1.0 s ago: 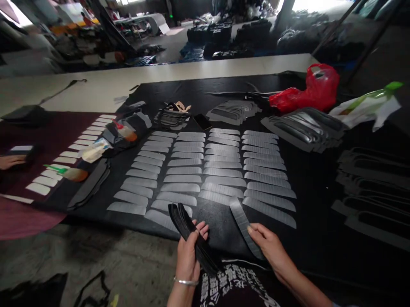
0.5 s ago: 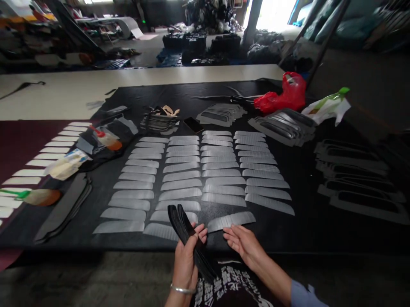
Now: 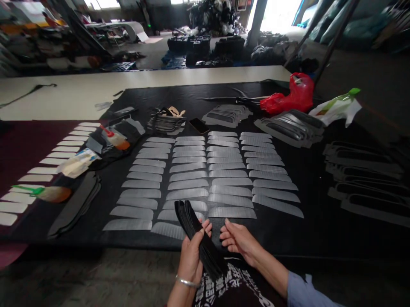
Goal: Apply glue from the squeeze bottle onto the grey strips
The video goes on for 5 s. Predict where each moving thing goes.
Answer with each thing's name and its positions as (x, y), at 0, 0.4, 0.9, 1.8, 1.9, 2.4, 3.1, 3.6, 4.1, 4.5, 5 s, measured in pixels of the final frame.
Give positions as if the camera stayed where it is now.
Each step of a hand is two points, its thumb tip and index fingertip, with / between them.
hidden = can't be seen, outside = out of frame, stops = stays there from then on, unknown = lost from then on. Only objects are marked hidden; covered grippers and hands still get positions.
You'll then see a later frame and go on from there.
stack of black strips: (199, 236) (212, 229) (230, 223) (250, 222) (250, 223) (233, 220) (234, 224) (222, 221) (203, 227) (214, 222) (228, 224)
grey strip: hidden hidden hidden (262, 210) (262, 211) (284, 237) (286, 217) (286, 217) (286, 217) (286, 217) (290, 216)
grey strip: hidden hidden hidden hidden hidden hidden (281, 229) (270, 242) (235, 228) (242, 227) (242, 227)
left hand: (204, 227)/(202, 220) (221, 223)/(222, 220) (240, 220)/(237, 218) (266, 227)/(253, 215) (266, 227)/(253, 217) (248, 222)/(240, 222) (248, 226)/(240, 224) (236, 221)/(229, 219) (218, 227)/(211, 224) (228, 223)/(220, 221) (242, 223)/(232, 221)
right hand: (223, 219)/(221, 229) (218, 233)/(218, 233) (239, 227)/(240, 236) (263, 214)/(256, 222) (262, 215)/(258, 223) (290, 220)/(290, 229) (298, 221)/(300, 231) (284, 237)/(289, 244) (247, 229)/(243, 236) (276, 223)/(272, 210) (285, 228)/(275, 208)

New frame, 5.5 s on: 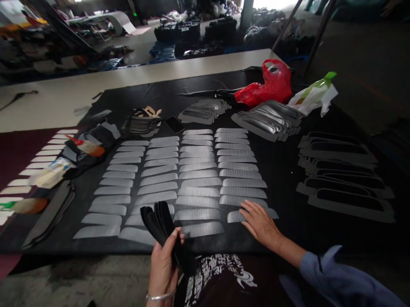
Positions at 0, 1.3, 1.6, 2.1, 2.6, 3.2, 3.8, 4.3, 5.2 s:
stack of black strips: (165, 233) (182, 223) (196, 232) (193, 239) (178, 252) (165, 254) (134, 263) (125, 257) (126, 245)
grey strip: (251, 215) (247, 222) stops
grey strip: hidden (197, 234) (217, 227) (232, 247) (244, 233) (245, 233) (198, 248) (186, 241) (185, 217)
left hand: (181, 229)/(178, 227) (197, 232)/(197, 229) (209, 241)/(208, 237) (207, 238)/(206, 244) (194, 247)/(192, 245) (182, 247)/(180, 244) (151, 254)/(151, 251) (141, 249)/(143, 247) (143, 242)/(145, 245)
right hand: (245, 222)/(239, 214) (209, 228)/(210, 224) (217, 246)/(209, 241) (245, 245)/(247, 247) (252, 231)/(249, 229) (253, 240)/(249, 230) (205, 256)/(202, 245) (191, 250)/(188, 238) (189, 226)/(188, 217)

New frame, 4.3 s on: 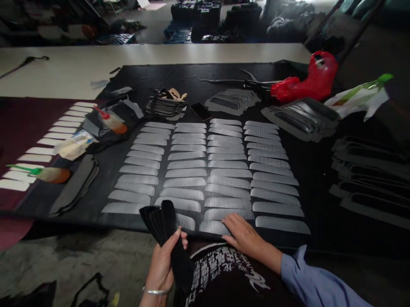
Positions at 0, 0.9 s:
stack of black strips: (168, 236) (167, 225)
grey strip: (219, 228) (221, 205)
right hand: (225, 236)/(222, 225) (226, 213)/(224, 205)

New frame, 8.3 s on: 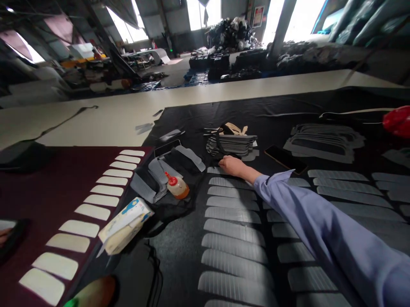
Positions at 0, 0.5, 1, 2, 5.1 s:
right hand: (219, 169)/(219, 165) outside unknown

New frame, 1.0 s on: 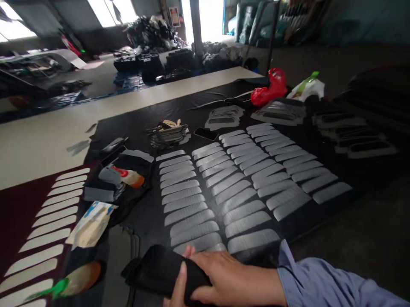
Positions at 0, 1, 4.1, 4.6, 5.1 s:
stack of black strips: (168, 273) (221, 286) hidden hidden hidden
red-capped glue squeeze bottle: (131, 177) (131, 177) hidden hidden (302, 201)
left hand: (187, 264)/(188, 256) (228, 276)/(231, 269) unknown
right hand: (195, 302)/(186, 264) (275, 268)/(261, 246) unknown

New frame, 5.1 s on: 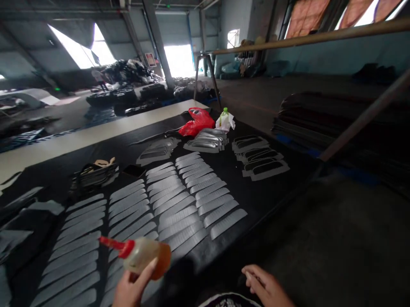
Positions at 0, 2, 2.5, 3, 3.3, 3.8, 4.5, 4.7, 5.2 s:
red-capped glue squeeze bottle: (144, 256) hidden hidden (203, 193) (193, 203) (192, 221) (190, 199) (196, 180) (221, 162)
right hand: (245, 272)/(239, 276) (211, 148)/(204, 149) (205, 151)/(203, 149) (212, 175)/(207, 179) (218, 185)/(212, 182) (215, 190)/(206, 183) (203, 181)/(197, 186) (204, 170)/(196, 176) (225, 157)/(221, 162)

